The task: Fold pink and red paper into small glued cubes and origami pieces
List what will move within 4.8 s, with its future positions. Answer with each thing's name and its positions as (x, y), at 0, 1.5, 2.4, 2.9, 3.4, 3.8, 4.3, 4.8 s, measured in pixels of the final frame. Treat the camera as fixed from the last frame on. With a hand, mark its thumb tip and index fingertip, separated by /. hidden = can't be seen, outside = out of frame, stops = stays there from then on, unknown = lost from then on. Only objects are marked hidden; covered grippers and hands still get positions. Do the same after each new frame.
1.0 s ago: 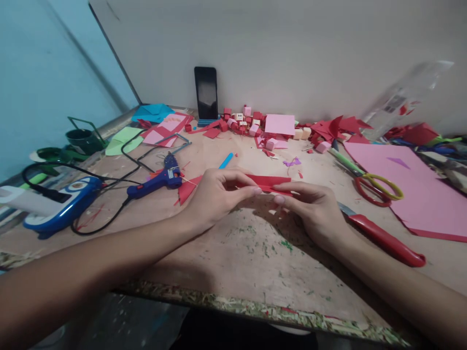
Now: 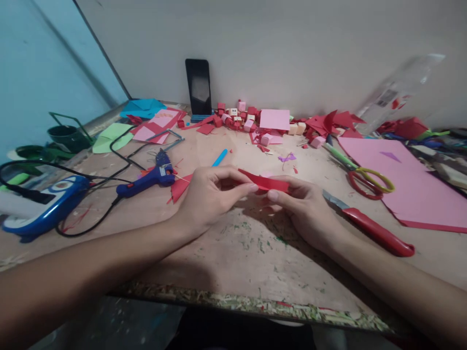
red paper strip: (264, 183) (266, 188) (265, 190) (266, 192) (268, 190) (266, 199) (268, 195) (270, 184)
left hand: (260, 187)/(257, 190) (261, 185)/(255, 197) (260, 193)/(255, 204) (259, 194)/(256, 206) (258, 192)/(254, 206) (260, 203)/(265, 209) (260, 197)/(252, 212) (256, 189)/(243, 208)
right hand: (265, 195)/(264, 182) (262, 191)/(255, 198) (260, 199)/(257, 204) (259, 202)/(257, 206) (262, 198)/(258, 206) (255, 205)/(257, 213) (259, 199)/(259, 210) (273, 189)/(275, 199)

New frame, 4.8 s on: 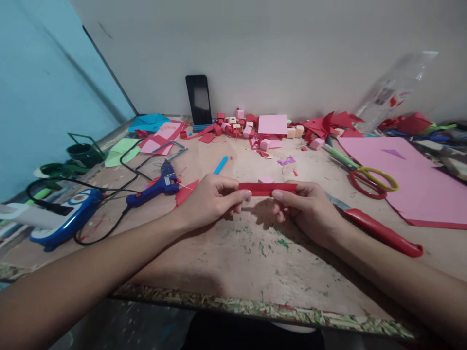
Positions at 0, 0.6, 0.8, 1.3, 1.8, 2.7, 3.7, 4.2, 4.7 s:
red paper strip: (266, 189) (275, 200) (276, 197) (270, 186) (262, 185) (261, 190) (259, 200) (259, 197) (255, 199)
left hand: (252, 194)/(241, 213) (261, 206)/(268, 220) (264, 207)/(269, 222) (259, 200)/(252, 213) (253, 197)/(246, 209) (261, 204)/(247, 219) (259, 203)/(260, 216) (259, 190)/(259, 206) (255, 189)/(252, 207)
right hand: (267, 194)/(271, 203) (258, 206)/(260, 211) (263, 205)/(264, 214) (271, 189)/(273, 201) (276, 187)/(276, 195) (275, 186)/(272, 202) (262, 200)/(258, 207) (264, 196)/(256, 193) (263, 198)/(256, 192)

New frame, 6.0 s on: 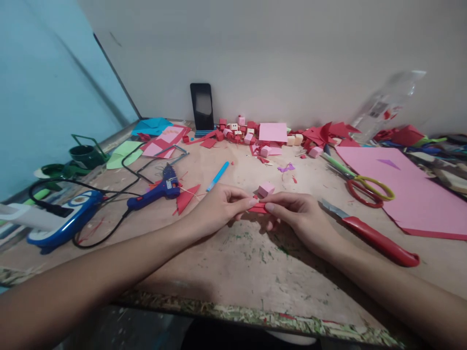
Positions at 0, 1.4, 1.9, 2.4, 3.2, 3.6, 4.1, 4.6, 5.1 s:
red paper strip: (259, 207) (258, 203) (257, 197) (262, 204) (263, 206) (262, 211) (269, 229) (260, 213) (260, 204)
left hand: (257, 202)/(253, 216) (254, 195)/(246, 213) (249, 187)/(242, 204) (257, 200)/(249, 217) (254, 200)/(246, 217) (255, 206)/(248, 220) (260, 219)/(256, 233) (250, 200)/(239, 220) (249, 194)/(240, 212)
right hand: (261, 205)/(258, 211) (261, 201)/(263, 218) (268, 198)/(269, 215) (265, 202)/(266, 216) (269, 201)/(276, 225) (263, 208)/(265, 223) (260, 221)/(263, 235) (269, 210)/(275, 226) (271, 199)/(278, 217)

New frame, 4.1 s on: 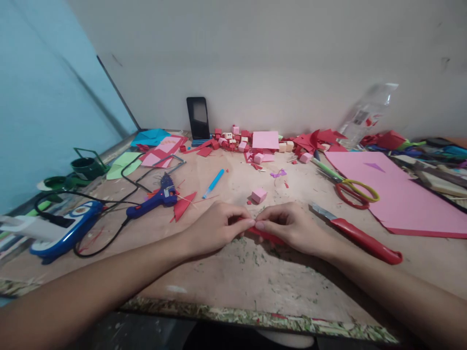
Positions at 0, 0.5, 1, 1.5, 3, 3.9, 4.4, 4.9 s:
red paper strip: (261, 232) (252, 217) (252, 209) (250, 207) (247, 204) (249, 204) (248, 208) (249, 208)
left hand: (253, 223)/(249, 237) (242, 206)/(233, 224) (241, 200)/(233, 217) (243, 212)/(249, 211) (240, 209)/(244, 210) (245, 202)/(247, 202) (244, 209)/(250, 212) (242, 208)/(245, 215)
right hand: (252, 225)/(256, 239) (261, 214)/(267, 230) (262, 204)/(269, 221) (248, 204)/(257, 225) (251, 209)/(251, 205) (253, 207)/(248, 208) (252, 212)/(244, 215) (254, 211)/(248, 221)

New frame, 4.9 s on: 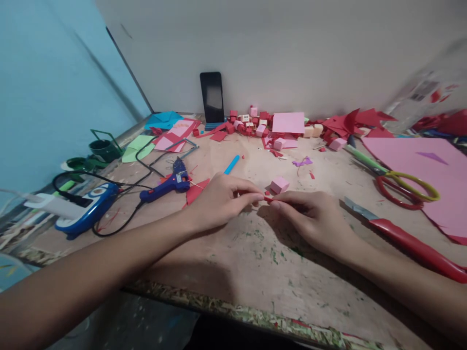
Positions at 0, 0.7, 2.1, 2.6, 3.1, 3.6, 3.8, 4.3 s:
left hand: (260, 198)/(264, 206) (258, 190)/(257, 198) (260, 199)/(258, 210) (259, 201)/(259, 207) (263, 204)/(266, 207) (264, 206)/(266, 211) (266, 209)/(267, 211) (267, 210)/(268, 216)

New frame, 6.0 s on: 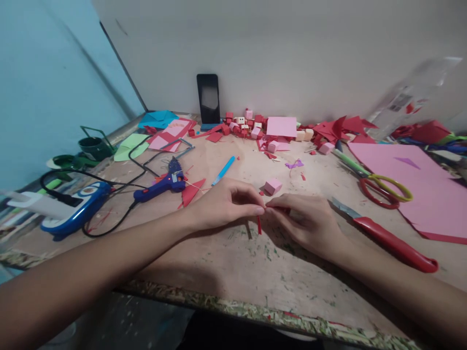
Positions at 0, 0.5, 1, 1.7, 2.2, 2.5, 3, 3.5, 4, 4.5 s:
red paper strip: (260, 220) (261, 217) (262, 223) (260, 220) (267, 217) (264, 214) (265, 205) (264, 209) (270, 207) (263, 196)
left hand: (265, 213)/(266, 213) (267, 208)/(268, 211) (268, 212)/(270, 209) (271, 210)/(267, 207) (270, 209)/(266, 208) (268, 203)/(262, 209) (268, 207)/(270, 197) (264, 210)/(266, 201) (266, 214)/(266, 203) (263, 201)/(259, 190)
right hand: (269, 210)/(266, 213) (272, 207)/(267, 209) (269, 211)/(266, 216) (271, 209)/(267, 209) (269, 209)/(268, 216) (269, 209)/(264, 216) (269, 206)/(268, 202) (267, 211)/(266, 209) (278, 193)/(269, 196) (295, 173)/(287, 181)

